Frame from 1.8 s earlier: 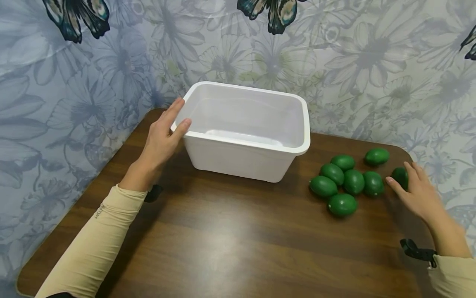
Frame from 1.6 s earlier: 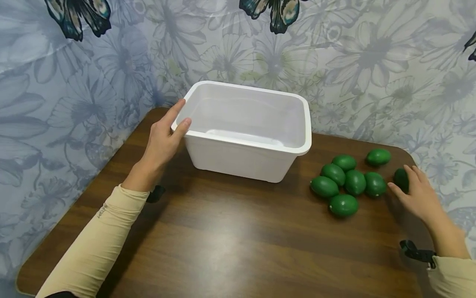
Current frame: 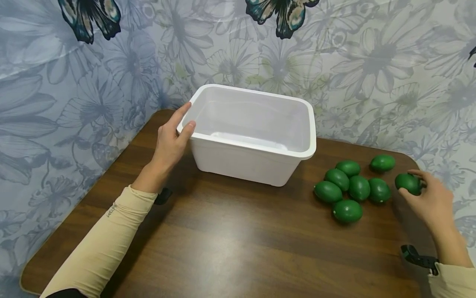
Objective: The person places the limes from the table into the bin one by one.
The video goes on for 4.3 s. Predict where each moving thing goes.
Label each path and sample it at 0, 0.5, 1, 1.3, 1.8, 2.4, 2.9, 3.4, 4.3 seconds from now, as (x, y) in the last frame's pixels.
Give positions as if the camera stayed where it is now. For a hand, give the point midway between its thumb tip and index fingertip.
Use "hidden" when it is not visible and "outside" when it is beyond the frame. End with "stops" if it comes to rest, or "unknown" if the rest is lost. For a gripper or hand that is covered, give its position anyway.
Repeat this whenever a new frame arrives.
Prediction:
green lime: (408, 185) (396, 167) (376, 153) (368, 147) (352, 136) (318, 132) (304, 133) hidden hidden
right hand: (400, 180) (389, 163) (369, 151) (361, 146) (345, 135) (311, 131) (298, 131) (289, 146) (317, 143)

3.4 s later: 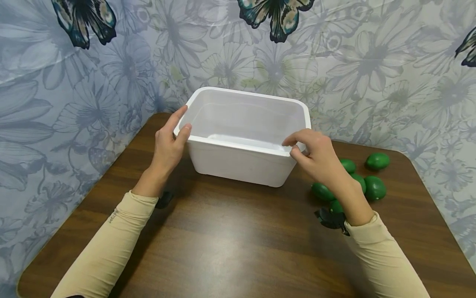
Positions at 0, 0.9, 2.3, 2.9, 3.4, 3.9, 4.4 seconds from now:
right hand: (285, 146) (311, 143) (348, 154) (365, 165) (370, 176) (365, 184) (373, 184)

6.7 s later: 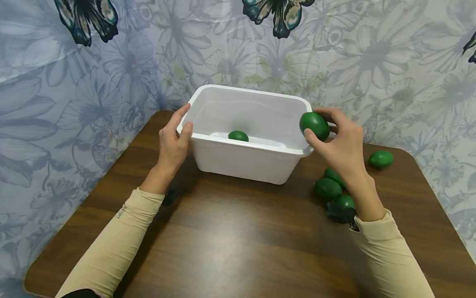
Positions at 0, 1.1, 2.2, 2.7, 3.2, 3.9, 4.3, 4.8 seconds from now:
green lime: (315, 127) (263, 135) stops
green lime: (359, 182) (359, 182) (359, 182) (359, 182) (359, 182) (359, 179) (363, 175) (363, 161)
right hand: (306, 121) (287, 128) (339, 138) (350, 150) (351, 160) (351, 173) (354, 171) (354, 155)

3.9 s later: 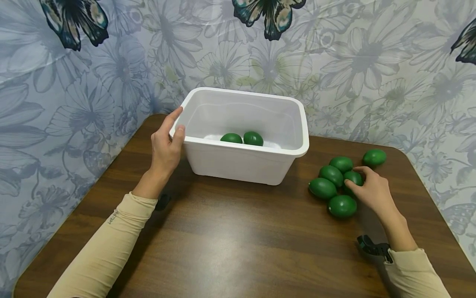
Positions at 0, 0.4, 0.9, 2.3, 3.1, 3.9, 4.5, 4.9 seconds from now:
green lime: (353, 180) (356, 176) (355, 163) (316, 128) (288, 135) hidden hidden hidden
right hand: (345, 174) (348, 172) (347, 157) (308, 122) (277, 131) (301, 131) (317, 146) (326, 159)

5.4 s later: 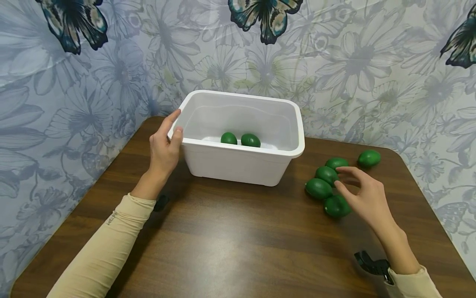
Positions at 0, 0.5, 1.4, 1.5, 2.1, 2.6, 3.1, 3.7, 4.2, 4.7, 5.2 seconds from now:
green lime: (337, 206) (337, 206) (337, 210) (338, 210) (340, 193) (334, 171) (327, 143) (305, 130) (284, 134) (283, 137) hidden
right hand: (330, 176) (332, 193) (327, 209) (328, 209) (333, 193) (329, 169) (322, 142) (300, 129) (279, 132) (277, 135) (290, 135)

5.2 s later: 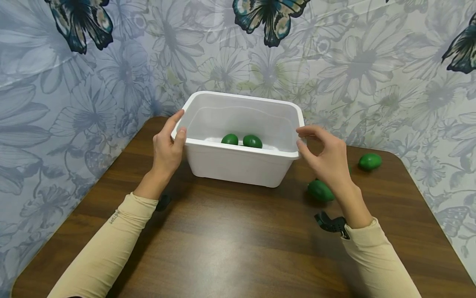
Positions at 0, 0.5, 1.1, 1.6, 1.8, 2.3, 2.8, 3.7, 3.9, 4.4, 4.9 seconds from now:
green lime: (321, 191) (321, 191) (321, 191) (321, 191) (319, 191) (317, 196) (318, 190) (329, 153) (327, 143) (312, 134) (291, 136)
right hand: (293, 137) (309, 146) (316, 164) (315, 180) (312, 187) (307, 194) (308, 187) (321, 148) (320, 139) (304, 130) (282, 132)

